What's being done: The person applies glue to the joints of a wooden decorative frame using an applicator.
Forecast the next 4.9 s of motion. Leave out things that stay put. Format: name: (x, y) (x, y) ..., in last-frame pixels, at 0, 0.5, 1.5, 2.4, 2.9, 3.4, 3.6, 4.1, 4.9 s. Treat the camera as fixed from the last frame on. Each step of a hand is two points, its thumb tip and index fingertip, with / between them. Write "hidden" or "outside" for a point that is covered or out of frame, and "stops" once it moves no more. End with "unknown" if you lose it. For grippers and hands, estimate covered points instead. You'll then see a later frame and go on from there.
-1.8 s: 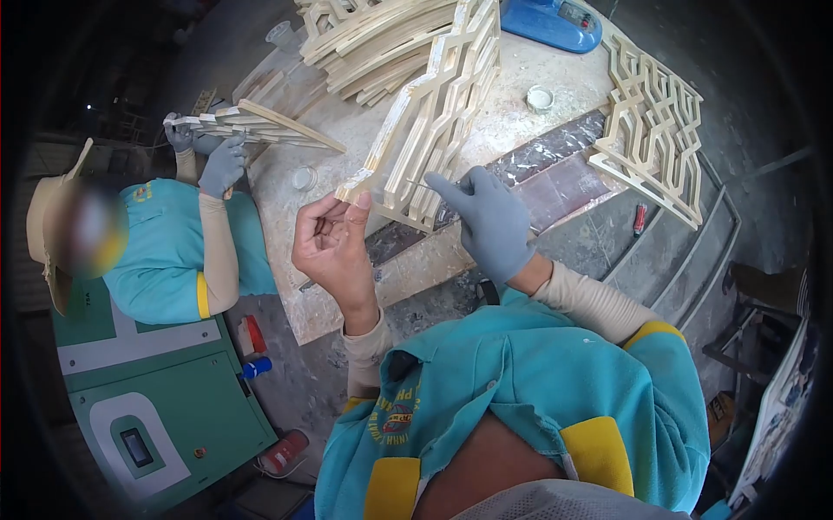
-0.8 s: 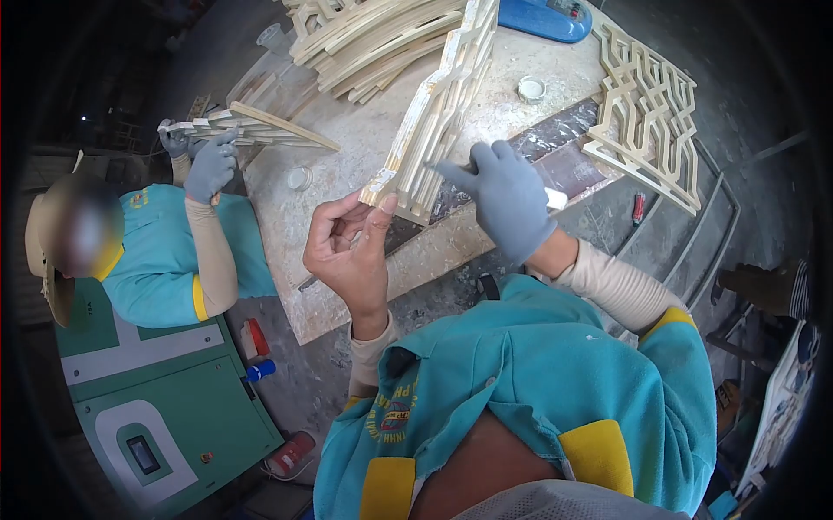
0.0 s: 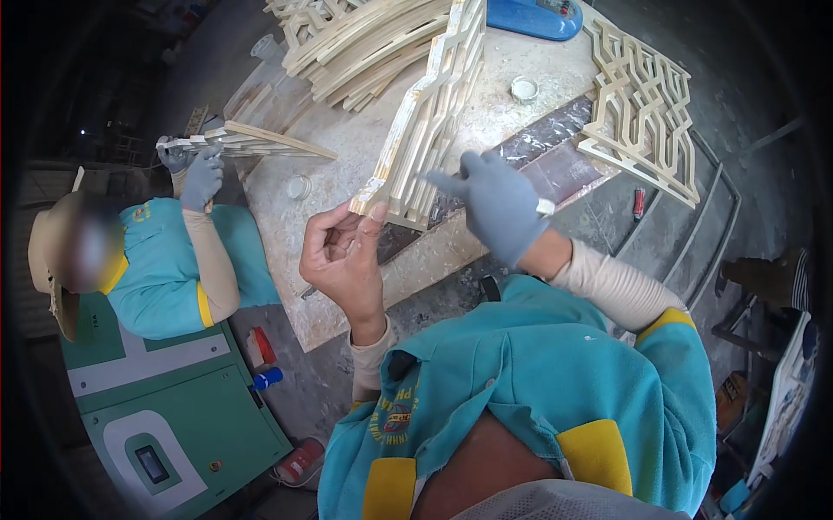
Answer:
wooden lattice panel: (429, 114) (430, 117) (422, 115) (419, 111) (421, 108) (408, 108) (406, 108) (410, 106) (435, 117)
thin white-ended glue applicator: (436, 181) (430, 210) (460, 201) (427, 203) (429, 204) (431, 156) (428, 153) (410, 207) (451, 142)
left hand: (379, 207)/(352, 205) (381, 210)/(354, 210) (372, 211)/(345, 206) (373, 209)/(348, 203) (372, 206)/(349, 201) (342, 197)/(321, 196) (326, 185)/(307, 188) (330, 182)/(310, 189) (364, 247)/(339, 242)
right hand: (472, 195)/(434, 172) (467, 219)/(427, 205) (461, 219)/(448, 209) (467, 210)/(418, 194) (458, 205)/(420, 194) (453, 178)/(429, 160) (443, 174)/(431, 151) (429, 220)/(413, 199) (477, 154)/(447, 139)

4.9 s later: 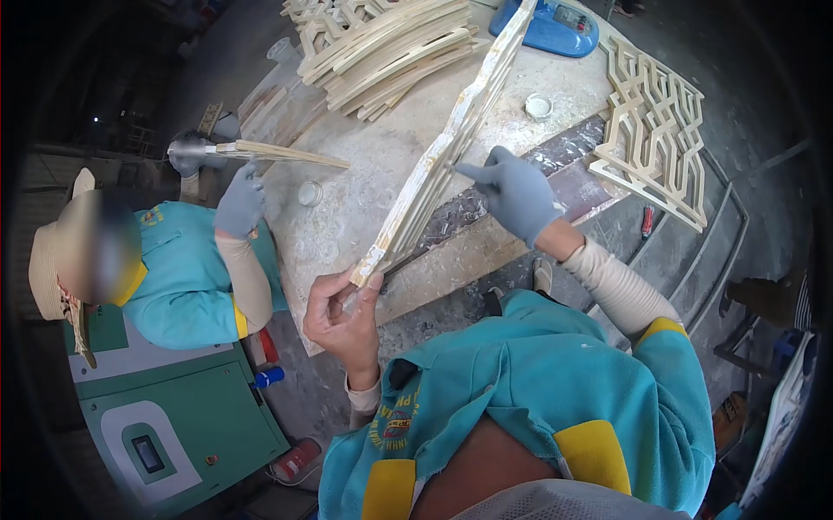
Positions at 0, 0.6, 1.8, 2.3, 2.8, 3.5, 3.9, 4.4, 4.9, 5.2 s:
wooden lattice panel: (446, 151) (439, 140) (438, 141) (439, 140) (433, 137) stops
thin white-ended glue applicator: (462, 170) (455, 177) (450, 167) (448, 164) (435, 180) (436, 176) (436, 179) (428, 200) (436, 192) (455, 156)
left hand: (374, 277)/(349, 272) (349, 263)/(328, 260) (350, 265)/(329, 260) (349, 264)/(328, 259) (344, 263)/(322, 258) (341, 262)/(320, 258) (338, 257)/(318, 254) (348, 256)/(327, 253) stops
right hand: (487, 183)/(458, 167) (469, 195)/(442, 176) (467, 186)/(441, 167) (469, 182)/(442, 161) (464, 195)/(429, 177) (463, 190)/(435, 172) (461, 192)/(430, 175) (449, 211)/(413, 196) (459, 205)/(424, 188) (480, 182)/(444, 156)

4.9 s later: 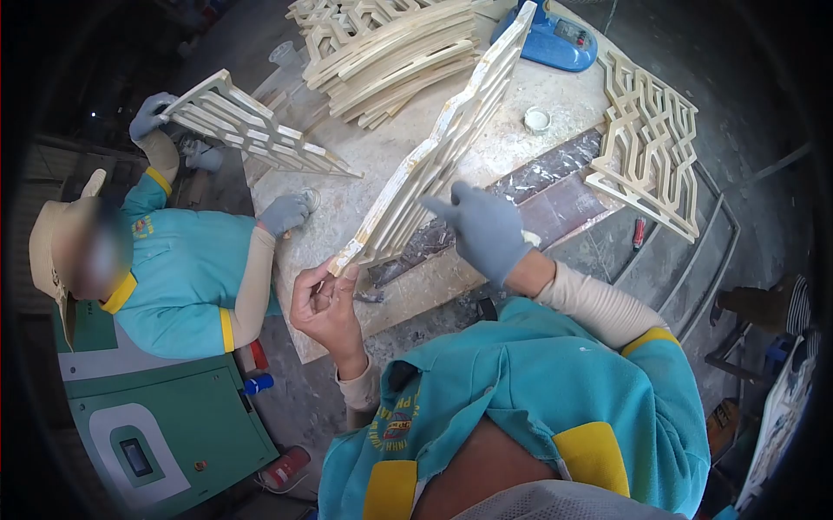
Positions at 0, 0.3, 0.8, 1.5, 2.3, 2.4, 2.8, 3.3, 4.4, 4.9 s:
wooden lattice panel: (440, 148) (435, 150) (437, 147) (439, 151) (439, 143) (439, 142) (452, 135) (451, 127) (423, 144) (441, 145)
thin white-ended glue applicator: (436, 205) (456, 170) (466, 166) (463, 165) (487, 160) (530, 128) (544, 120) (539, 117) (460, 161) (469, 161)
left hand: (351, 268)/(330, 264) (346, 267)/(325, 263) (348, 262)/(328, 257) (366, 270)/(342, 262) (370, 267)/(345, 261) (366, 264)/(342, 258) (369, 264)/(350, 258) (364, 260)/(346, 250) (384, 256)/(367, 217) (403, 267)/(378, 224)
right hand: (459, 219)/(424, 201) (480, 196)/(446, 170) (491, 192)/(461, 159) (487, 184)/(459, 154) (511, 168)/(488, 151) (544, 137)/(530, 127) (554, 113)/(556, 112) (545, 120)/(543, 115) (494, 176)/(458, 153) (503, 169)/(462, 147)

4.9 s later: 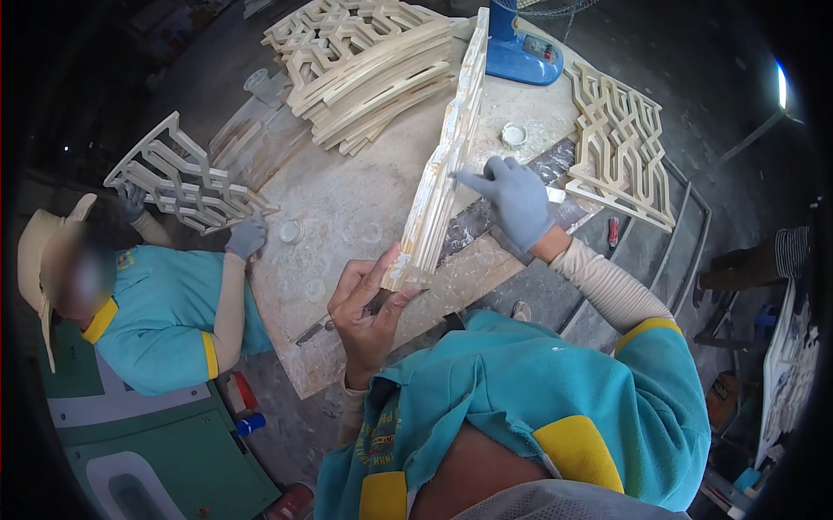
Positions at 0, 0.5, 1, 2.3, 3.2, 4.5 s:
wooden lattice panel: (446, 162) (442, 166) (437, 170) (437, 190) (436, 191) (430, 196)
thin white-ended glue applicator: (463, 178) (473, 162) (489, 176) (460, 189) (462, 175) (450, 193)
right hand: (496, 184)/(457, 166) (501, 184)/(465, 161) (505, 199)/(491, 174) (475, 201)/(456, 185) (475, 201)/(461, 180) (469, 212)/(446, 198)

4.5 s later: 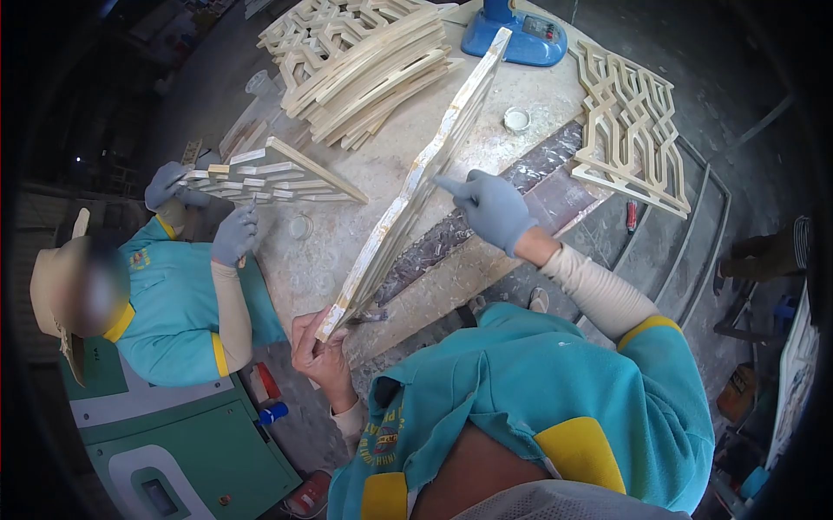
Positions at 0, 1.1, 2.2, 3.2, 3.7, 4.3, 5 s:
wooden lattice panel: (418, 188) (414, 190) (410, 182) (410, 184) (418, 173) (406, 174) (407, 176)
thin white-ended glue applicator: (442, 183) (435, 188) (525, 119) (486, 181) (427, 229) (420, 238) (422, 214)
left hand: (352, 325)/(324, 306) (342, 319)/(319, 304) (330, 311)/(319, 300) (348, 296)/(336, 286) (362, 270)/(353, 264) stops
right hand: (462, 202)/(439, 189) (460, 204)/(431, 186) (534, 116)/(537, 113) (495, 195)/(488, 183) (464, 232)/(420, 226) (449, 243)/(407, 234) (445, 234)/(412, 217)

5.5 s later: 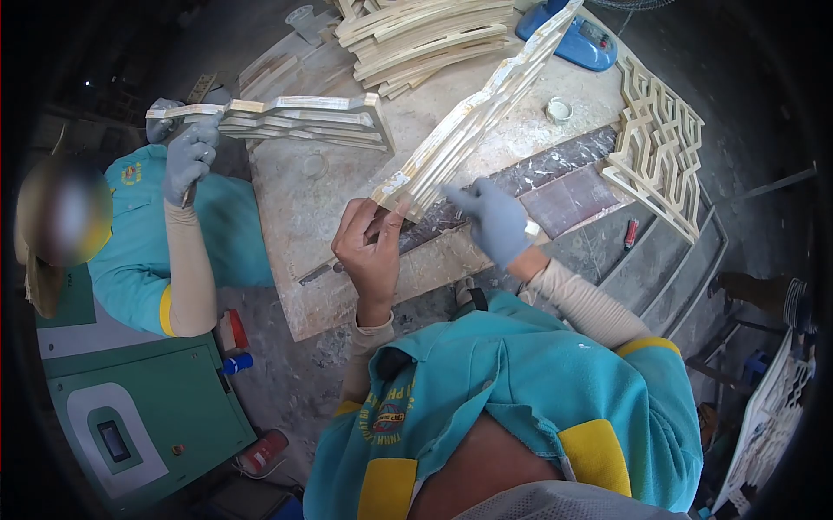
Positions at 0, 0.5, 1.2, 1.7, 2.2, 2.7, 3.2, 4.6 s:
wooden lattice panel: (475, 122) (474, 121) (480, 123) (479, 120) (480, 123) (478, 118) (478, 110) (510, 116)
thin white-ended glue applicator: (453, 194) (448, 211) (468, 188) (465, 175) (458, 192) (455, 197) (564, 135) (520, 144)
left hand: (404, 203)/(391, 195) (402, 205)/(389, 197) (404, 212)/(396, 201) (404, 211)/(391, 201) (403, 213)/(391, 202) (398, 210)/(388, 201) (384, 201)/(374, 187) (464, 175)/(446, 145)
right hand: (476, 210)/(441, 190) (472, 220)/(441, 200) (473, 197)/(464, 190) (483, 201)/(466, 171) (475, 212)/(457, 183) (479, 213)/(449, 182) (567, 149)/(554, 136) (559, 171)/(524, 140)

